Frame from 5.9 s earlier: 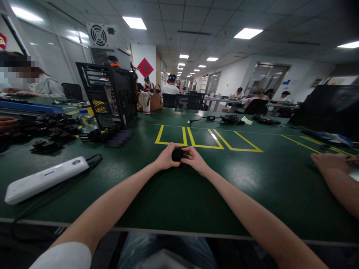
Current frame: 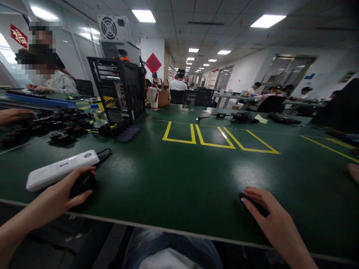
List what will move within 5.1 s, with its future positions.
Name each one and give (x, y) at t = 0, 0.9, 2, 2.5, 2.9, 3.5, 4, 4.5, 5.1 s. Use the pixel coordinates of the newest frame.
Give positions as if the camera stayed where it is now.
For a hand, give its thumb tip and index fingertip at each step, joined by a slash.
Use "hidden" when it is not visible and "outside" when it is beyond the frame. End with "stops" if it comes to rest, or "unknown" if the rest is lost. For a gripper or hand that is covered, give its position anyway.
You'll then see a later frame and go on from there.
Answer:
black computer mouse: (83, 184) (189, 150) (187, 152) stops
left hand: (91, 186)/(96, 170) (194, 157)/(193, 143) (192, 161)/(194, 143) (191, 160)/(193, 142) (192, 160)/(195, 143) stops
right hand: (245, 201)/(246, 192) (192, 149)/(191, 145) (193, 156)/(193, 149) (193, 154)/(194, 149) (193, 156)/(194, 150) (193, 155)/(192, 148) (194, 154)/(193, 147) (193, 157)/(193, 150) (193, 156)/(193, 150)

